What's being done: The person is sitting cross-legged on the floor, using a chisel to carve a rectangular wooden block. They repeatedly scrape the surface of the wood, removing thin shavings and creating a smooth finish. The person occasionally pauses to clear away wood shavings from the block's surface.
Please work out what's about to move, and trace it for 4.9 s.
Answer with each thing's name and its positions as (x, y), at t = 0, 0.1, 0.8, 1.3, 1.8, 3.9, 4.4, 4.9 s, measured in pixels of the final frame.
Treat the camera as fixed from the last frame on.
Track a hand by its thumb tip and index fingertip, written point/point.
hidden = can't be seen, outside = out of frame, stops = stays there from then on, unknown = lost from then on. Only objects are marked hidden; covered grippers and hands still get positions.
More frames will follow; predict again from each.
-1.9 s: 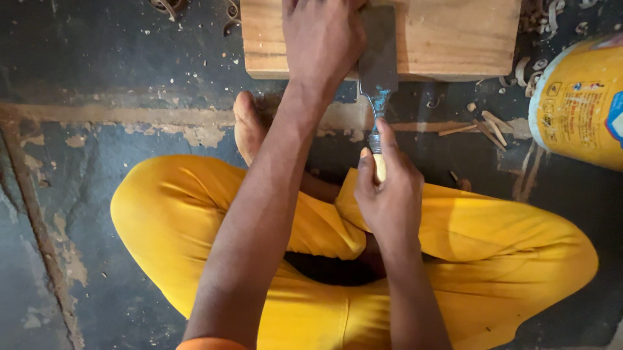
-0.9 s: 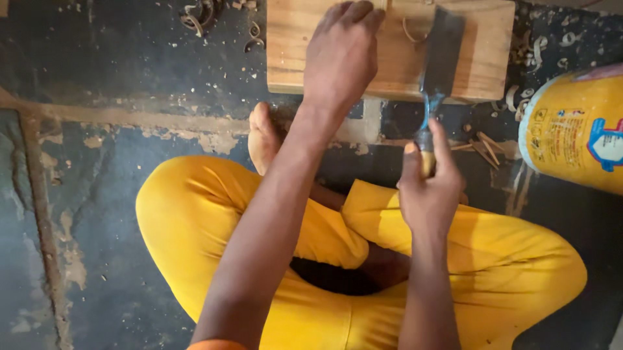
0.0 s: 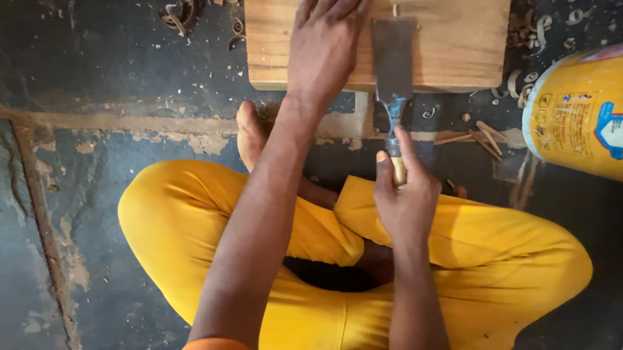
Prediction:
wide chisel with wooden handle: (394, 104) (403, 100) (417, 101) (404, 101) (393, 107) (380, 104) (377, 103) (383, 61)
left hand: (346, 26)/outside (347, 27)/outside (340, 31)/(364, 6) (338, 29)/(363, 8) (344, 22)/(358, 9) (343, 25)/(354, 12) (359, 47)/(359, 11) (376, 61)/(375, 63)
right hand: (383, 155)/(399, 124) (392, 151)/(411, 120) (400, 151)/(420, 120) (388, 155)/(406, 127) (380, 160)/(396, 132) (370, 156)/(384, 125) (370, 151)/(383, 121) (367, 114)/(375, 93)

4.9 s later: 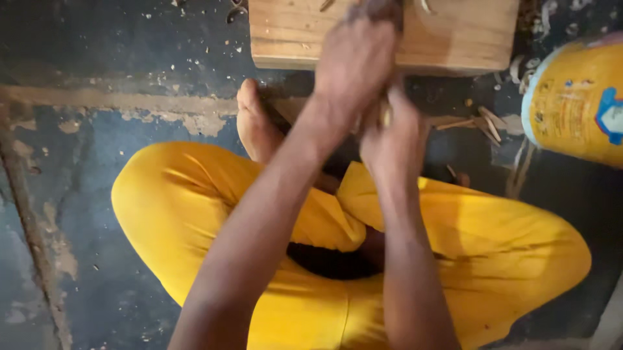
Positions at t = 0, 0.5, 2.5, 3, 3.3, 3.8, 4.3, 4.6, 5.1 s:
wide chisel with wooden handle: (386, 49) (403, 71) (388, 93) (377, 70) (374, 48) (407, 75) (397, 98) stops
left hand: (378, 50)/(376, 52) (345, 46)/(357, 21) unknown
right hand: (372, 100)/(378, 80) (385, 124)/(401, 97) (377, 145)/(391, 119) (366, 119)/(378, 87) (364, 93)/(377, 62) (392, 127)/(407, 98) (379, 151)/(398, 119) stops

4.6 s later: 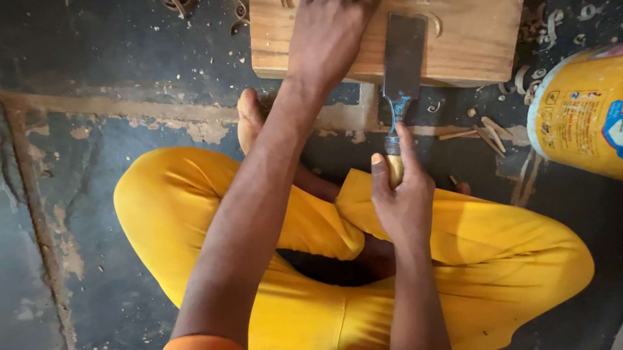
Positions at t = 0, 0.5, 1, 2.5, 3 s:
wide chisel with wooden handle: (399, 101) (399, 100) (384, 101) (396, 78) (407, 90)
right hand: (378, 157)/(399, 123) (379, 156)/(399, 122) (370, 155)/(387, 125) (380, 128)/(398, 94) (388, 143)/(408, 111)

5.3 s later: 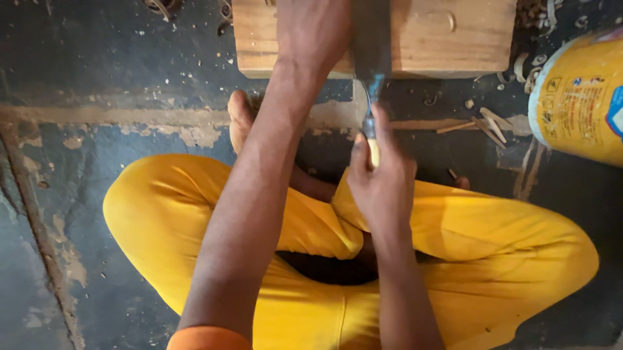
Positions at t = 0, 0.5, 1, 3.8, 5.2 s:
wide chisel with wooden handle: (372, 83) (373, 62) (393, 58) (378, 94) (380, 90)
right hand: (361, 138)/(377, 102) (352, 129)/(374, 91) (375, 107)/(392, 75) (368, 152)/(383, 118) (375, 146)/(387, 113)

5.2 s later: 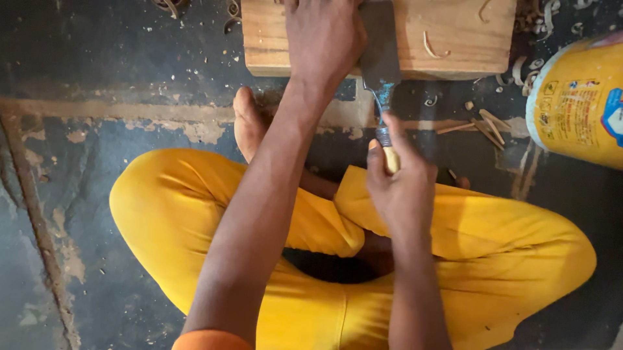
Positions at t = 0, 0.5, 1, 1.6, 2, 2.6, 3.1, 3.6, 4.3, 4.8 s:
wide chisel with wooden handle: (383, 89) (377, 94) (375, 73) (397, 62) (395, 99) (389, 93) (386, 69) (383, 44) (384, 56) (384, 49)
right hand: (376, 144)/(388, 112) (369, 143)/(383, 110) (361, 130)/(375, 95) (378, 113)/(399, 81) (382, 153)/(400, 123) (379, 150)/(392, 118) (377, 125)/(389, 92) (372, 96)/(387, 60) (373, 109)/(386, 71) (370, 104)/(388, 72)

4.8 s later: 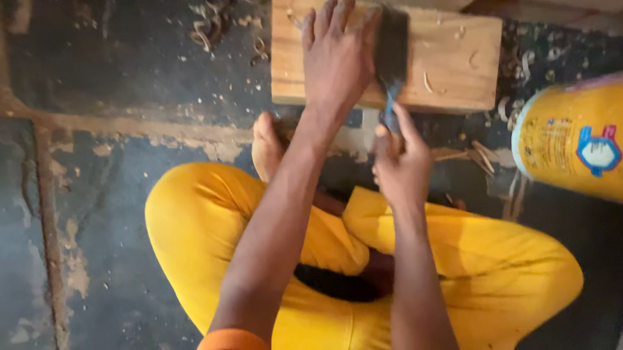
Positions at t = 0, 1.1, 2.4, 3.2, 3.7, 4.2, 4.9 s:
wide chisel with wooden handle: (392, 87) (372, 124) (411, 123) (406, 122) (405, 117) (403, 118) (410, 125)
small thin wooden stick: hidden hidden hidden (362, 27) (375, 26) (388, 26) (385, 24)
left hand: (362, 46)/(377, 6) (342, 48)/(342, 47) (319, 141)/(315, 137) (363, 26)/(371, 5) (369, 23)/(371, 2) (362, 60)/(383, 40) (373, 46)/(376, 31)
right hand: (380, 131)/(395, 105) (354, 171)/(372, 136) (389, 169)/(409, 133) (387, 164)/(405, 131) (383, 161)/(404, 126) (379, 162)/(403, 125) (387, 167)/(415, 138)

